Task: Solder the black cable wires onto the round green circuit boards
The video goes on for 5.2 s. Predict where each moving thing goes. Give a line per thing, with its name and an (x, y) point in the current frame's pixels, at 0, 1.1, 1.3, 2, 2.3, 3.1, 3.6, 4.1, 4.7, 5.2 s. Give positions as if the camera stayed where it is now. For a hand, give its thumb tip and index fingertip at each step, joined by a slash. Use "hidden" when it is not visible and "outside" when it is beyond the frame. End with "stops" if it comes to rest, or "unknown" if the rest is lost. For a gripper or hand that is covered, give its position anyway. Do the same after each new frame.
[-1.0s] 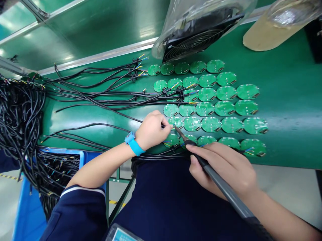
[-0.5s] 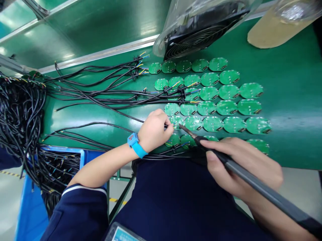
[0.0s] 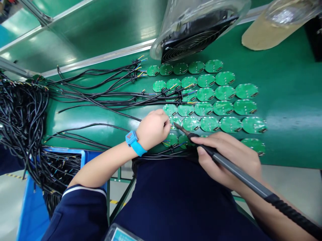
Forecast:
soldering iron: (239, 174) (307, 171) (316, 177) (282, 183) (276, 183) (254, 188) (268, 193) (242, 188) (262, 183) (262, 184)
black cable with colored wires: hidden hidden (109, 97) (114, 107) (113, 108) (114, 107) (114, 108) stops
right hand: (198, 149)/(192, 141) (254, 146)/(266, 137) (256, 148)/(263, 146) (227, 150)/(224, 150) (225, 151)/(223, 150) (217, 156)/(214, 154) (226, 158)/(221, 157) (210, 154)/(209, 152) (217, 149)/(216, 146) (221, 150)/(219, 148)

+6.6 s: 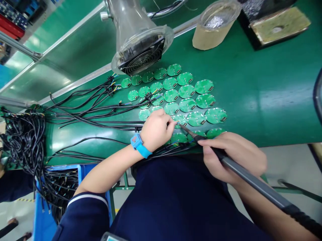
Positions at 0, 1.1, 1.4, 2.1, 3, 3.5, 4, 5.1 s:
soldering iron: (241, 172) (239, 173) (231, 173) (248, 159) (252, 154) (249, 157) (248, 157) (274, 132)
left hand: (176, 122)/(171, 127) (175, 122)/(171, 126) (175, 121)/(171, 126) (174, 121)/(172, 125) (175, 122)/(173, 125) (177, 126)/(175, 127) (176, 126)/(175, 127) (159, 97)/(156, 97)
right hand: (203, 145)/(199, 145) (204, 145)/(198, 143) (198, 144)/(194, 142) (213, 141)/(210, 139) (220, 140)/(218, 138) (212, 142)/(211, 141) (213, 141)/(211, 141) (266, 131)/(274, 123)

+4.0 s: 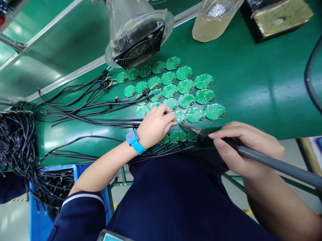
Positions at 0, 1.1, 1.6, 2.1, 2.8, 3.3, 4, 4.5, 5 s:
soldering iron: (249, 153) (274, 128) (296, 149) (294, 150) (295, 157) (295, 161) (274, 174) (293, 161) (294, 165)
black cable with colored wires: hidden (95, 105) (116, 111) (118, 111) stops
left hand: (175, 122)/(174, 124) (157, 93)/(153, 93) (191, 119)/(187, 125) (194, 117)/(188, 123) (193, 117)/(187, 122) (193, 117)/(187, 122) (193, 117)/(187, 121) (192, 117)/(188, 121) (190, 115)/(187, 120)
right hand: (213, 138)/(211, 138) (265, 126)/(275, 119) (250, 136)/(250, 135) (242, 134)/(242, 134) (244, 137)/(245, 136) (245, 138)/(243, 137) (226, 139)/(224, 139) (236, 132)/(234, 133) (238, 136)/(237, 135)

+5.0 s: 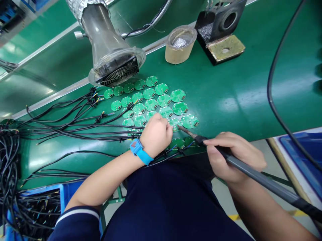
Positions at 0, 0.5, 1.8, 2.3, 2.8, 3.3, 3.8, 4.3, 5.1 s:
soldering iron: (244, 168) (237, 177) (279, 137) (294, 158) (284, 167) (279, 167) (281, 168) (284, 168) (270, 173)
black cable with colored wires: (108, 126) (108, 126) (104, 132) stops
black cable with colored wires: hidden hidden (77, 128) (101, 124) (117, 122) stops
left hand: (170, 126)/(168, 131) (170, 126)/(167, 131) (149, 111)/(148, 109) (172, 117)/(171, 118) (188, 127)/(181, 128) (189, 125)/(181, 128) (189, 125)/(180, 129) (189, 125)/(179, 129) (186, 123)/(182, 129)
right hand: (205, 144)/(203, 144) (201, 150)/(197, 149) (258, 127)/(259, 126) (251, 138)/(251, 140) (233, 143)/(233, 144) (231, 143)/(230, 144) (233, 144)/(231, 144) (239, 145)/(237, 144) (225, 145)/(225, 144)

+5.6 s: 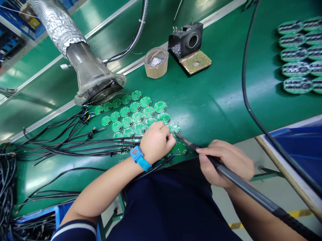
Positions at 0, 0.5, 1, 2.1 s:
soldering iron: (234, 178) (238, 169) (235, 170) (276, 163)
right hand: (201, 154)/(198, 153) (203, 148)/(199, 148) (200, 149)/(197, 148) (241, 147)/(237, 146)

